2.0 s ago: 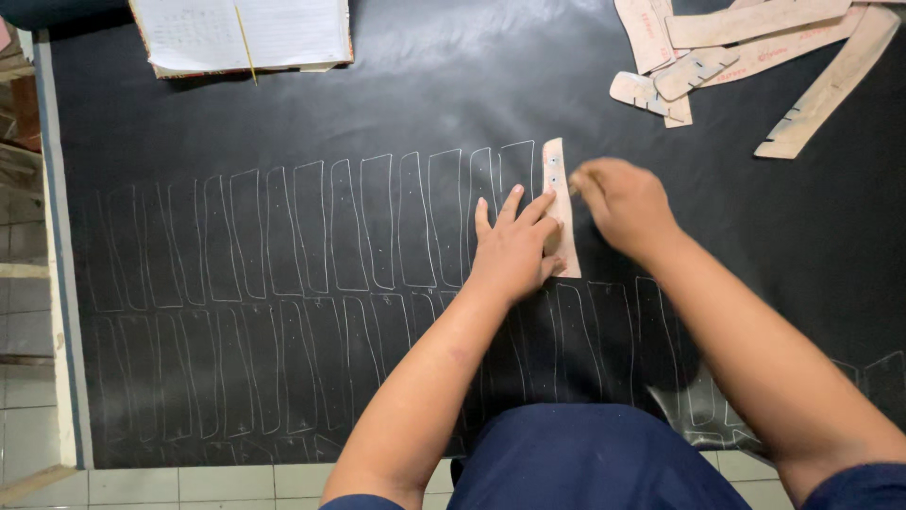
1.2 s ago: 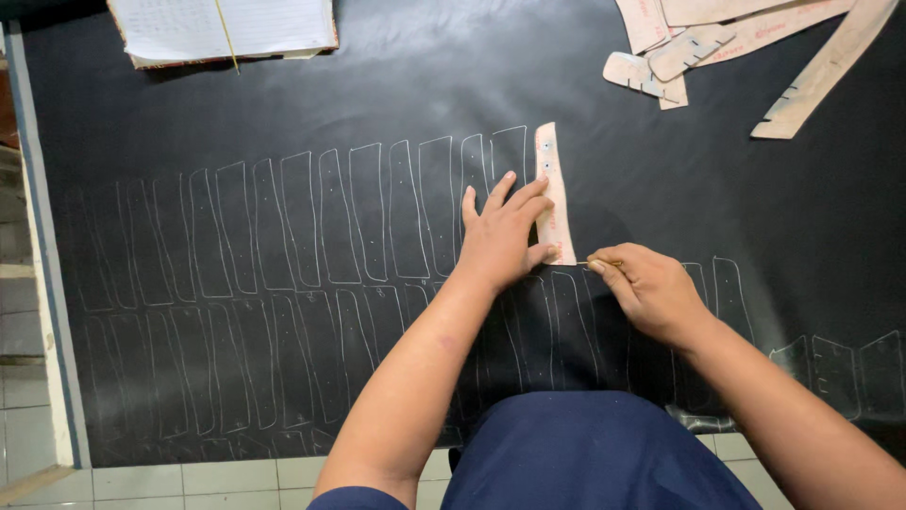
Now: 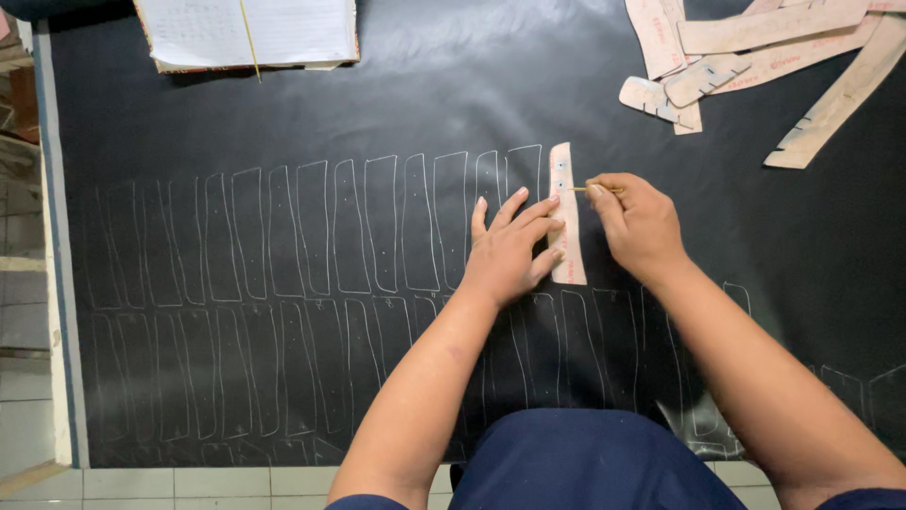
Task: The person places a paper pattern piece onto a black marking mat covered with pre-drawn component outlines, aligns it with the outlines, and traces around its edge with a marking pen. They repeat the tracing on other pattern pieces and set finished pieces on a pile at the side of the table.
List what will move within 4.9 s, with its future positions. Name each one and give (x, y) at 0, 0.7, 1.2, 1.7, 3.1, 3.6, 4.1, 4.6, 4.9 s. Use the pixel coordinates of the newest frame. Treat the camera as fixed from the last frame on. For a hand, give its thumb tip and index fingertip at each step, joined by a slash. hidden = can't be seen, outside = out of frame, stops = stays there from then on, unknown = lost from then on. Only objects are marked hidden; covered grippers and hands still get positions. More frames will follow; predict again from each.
tapered beige paper pattern piece: (565, 214) (565, 214) (546, 222) (546, 222) (546, 222) (546, 222) (546, 222) (571, 198) (586, 216)
thin yellow marking pen: (595, 188) (580, 161) (590, 180) (400, 85) (255, 12) outside (451, 72) (565, 172) (631, 230)
spare thin yellow pen refill: (251, 42) (251, 42) (251, 42) (251, 42) (256, 6) (267, 43) (306, 82) (317, 123) (326, 176)
left hand: (560, 255)/(558, 229) (559, 252)/(559, 227) (432, 156)/(431, 145) (285, 79)/(258, 61) (287, 74)/(261, 48) (287, 81)/(264, 64) (308, 90)/(278, 65) (522, 228)/(509, 191) (378, 209)/(354, 175)
right hand: (596, 188)/(594, 183) (579, 155)/(581, 151) (583, 167)/(573, 172) (401, 128)/(395, 92) (251, 35)/(266, 40) outside (568, 232)/(574, 203) (578, 256)/(610, 208) (614, 243)/(623, 234)

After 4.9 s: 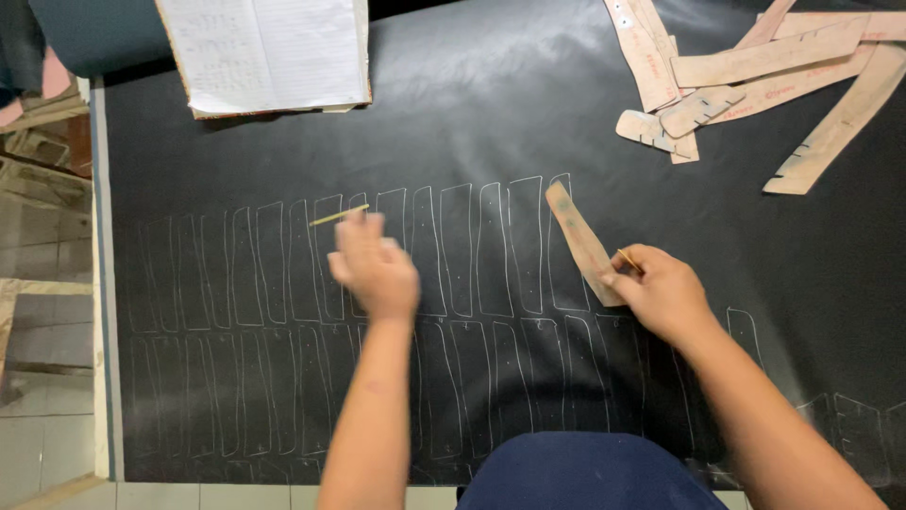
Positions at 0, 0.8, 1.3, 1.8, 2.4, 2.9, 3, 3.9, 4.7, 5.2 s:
tapered beige paper pattern piece: (583, 245) (612, 242) (607, 239) (607, 236) (605, 235) (601, 228) (598, 222) (597, 222) (599, 229) (602, 231)
thin yellow marking pen: (626, 259) (667, 217) (638, 259) (639, 262) (636, 260) (621, 214) (605, 234) (590, 166) (626, 285) (632, 307)
spare thin yellow pen refill: (338, 214) (352, 241) stops
left hand: (386, 241)/(364, 211) (428, 244)/(420, 237) (603, 290)/(591, 244) (602, 289)/(592, 243) (602, 285)/(591, 240) (621, 292)/(604, 251) (619, 292)/(601, 249) (611, 279)/(605, 269) (595, 284)/(602, 262) (600, 287)/(604, 246)
right hand: (609, 272)/(619, 263) (639, 230)/(644, 210) (625, 285)/(627, 244) (626, 284)/(625, 242) (624, 283)/(623, 242) (627, 223)/(620, 214) (608, 228)/(604, 221) (588, 163)/(589, 160) (629, 294)/(624, 285) (638, 314)/(633, 305)

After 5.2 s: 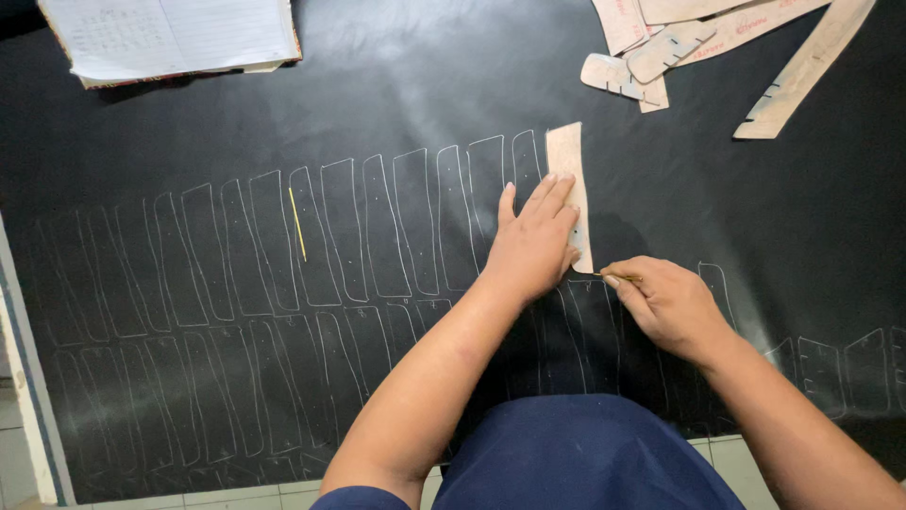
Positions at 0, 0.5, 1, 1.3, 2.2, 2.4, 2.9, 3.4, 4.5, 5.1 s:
tapered beige paper pattern piece: (572, 194) (571, 195) (573, 195) (575, 196) (584, 198) (585, 199) (595, 203) (593, 188) (672, 254) (661, 250)
thin yellow marking pen: (606, 275) (577, 224) (598, 229) (611, 234) (758, 238) (755, 239) (759, 241) (765, 241) (719, 196) (781, 198)
left hand: (572, 256)/(574, 211) (545, 218)/(564, 213) (564, 222)/(565, 210) (571, 230)/(566, 210) (587, 237)/(582, 187) (587, 240)/(585, 191) (596, 244)/(592, 196) (619, 243)/(594, 197) (651, 351)/(650, 310) (450, 319)/(434, 299)
right hand: (613, 282)/(607, 272) (577, 233)/(576, 223) (599, 232)/(596, 225) (604, 242)/(599, 234) (748, 243)/(762, 217) (748, 245)/(762, 221) (753, 252)/(771, 223) (755, 252)/(774, 224) (693, 231)/(725, 213) (742, 213)/(737, 206)

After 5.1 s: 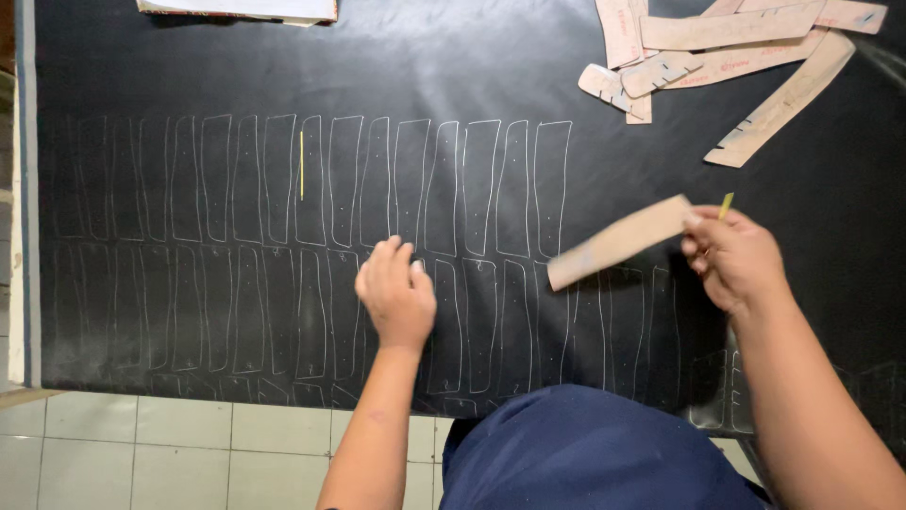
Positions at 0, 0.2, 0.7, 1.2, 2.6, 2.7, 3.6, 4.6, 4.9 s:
tapered beige paper pattern piece: (619, 242) (649, 172) (587, 237) (598, 191) (595, 188) (595, 188) (594, 186) (587, 168) (587, 184)
thin yellow marking pen: (725, 208) (766, 206) (663, 259) (633, 240) (619, 237) (619, 237) (618, 237) (579, 194) (592, 125)
left hand: (419, 266)/(408, 245) (455, 268)/(447, 244) (487, 253)/(475, 231) (575, 253)/(573, 206) (577, 246)/(576, 201) (578, 246)/(577, 201) (579, 244)/(577, 199) (604, 248)/(587, 238) (601, 241)/(577, 202)
right hand: (690, 217)/(688, 212) (720, 207)/(725, 195) (640, 271)/(641, 252) (612, 247)/(617, 241) (610, 256)/(608, 220) (610, 257)/(608, 219) (608, 254)/(608, 218) (572, 196)/(574, 196) (584, 130)/(586, 127)

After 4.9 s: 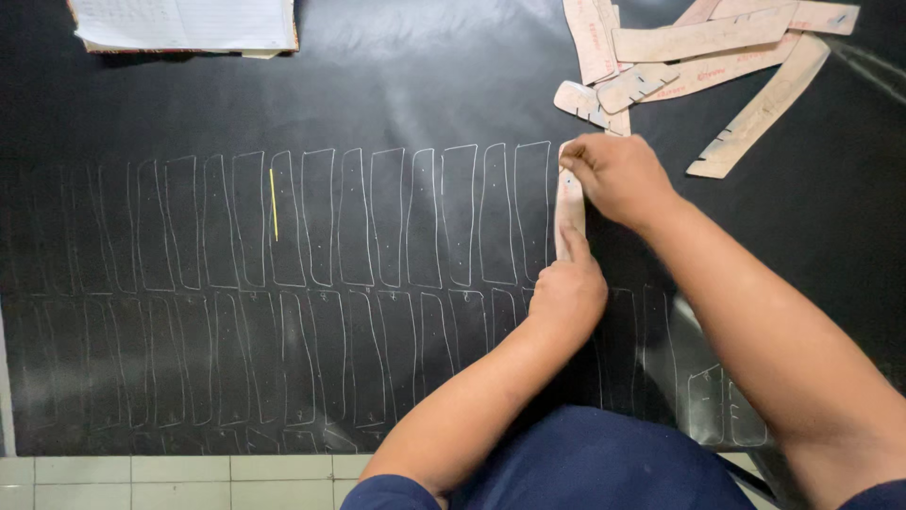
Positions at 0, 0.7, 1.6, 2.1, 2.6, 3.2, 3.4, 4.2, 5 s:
tapered beige paper pattern piece: (571, 208) (571, 202) (577, 213) (574, 211) (574, 205) (575, 210) (576, 209) (577, 208) (634, 150)
thin yellow marking pen: (571, 153) (591, 137) (618, 287) (585, 278) (585, 221) (596, 173) (603, 153) (606, 197) (682, 146)
left hand: (589, 266)/(561, 228) (578, 269)/(572, 245) (562, 264)/(568, 218) (535, 240)/(565, 222) (538, 239)/(566, 218) (562, 246)/(566, 218) (565, 252)/(567, 218) (575, 273)/(555, 197) (605, 229)/(603, 188)
right hand: (563, 159)/(565, 155) (589, 135)/(589, 131) (615, 292)/(610, 283) (581, 286)/(578, 278) (580, 221)/(578, 218) (587, 174)/(588, 173) (594, 154)/(591, 153) (584, 194)/(581, 193) (647, 159)/(657, 145)

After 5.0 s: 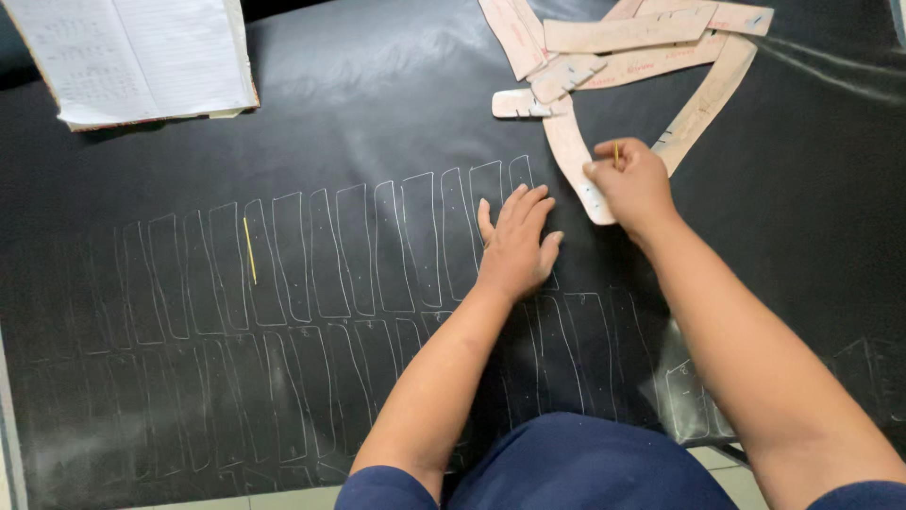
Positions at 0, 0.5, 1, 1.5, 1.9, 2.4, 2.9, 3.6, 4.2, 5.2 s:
tapered beige paper pattern piece: (575, 162) (568, 216) (565, 217) (566, 218) (565, 217) (564, 215) (561, 210) (559, 212) (557, 203) (564, 212)
thin yellow marking pen: (617, 153) (601, 219) (601, 231) (600, 231) (598, 231) (597, 229) (580, 195) (549, 164) (569, 141) (606, 285)
left hand: (556, 239)/(548, 201) (562, 263)/(550, 208) (565, 265)/(549, 213) (564, 263)/(548, 213) (565, 263)/(549, 212) (564, 260)/(548, 210) (586, 265)/(570, 233) (580, 265)/(572, 253) (568, 263)/(568, 245) (568, 267)/(568, 227)
right hand: (586, 169)/(596, 154) (580, 234)/(589, 212) (585, 249)/(583, 214) (583, 249)/(581, 213) (583, 248)/(581, 214) (581, 246)/(580, 213) (582, 204)/(578, 195) (545, 167)/(549, 167) (565, 142)/(566, 140) (600, 291)/(597, 283)

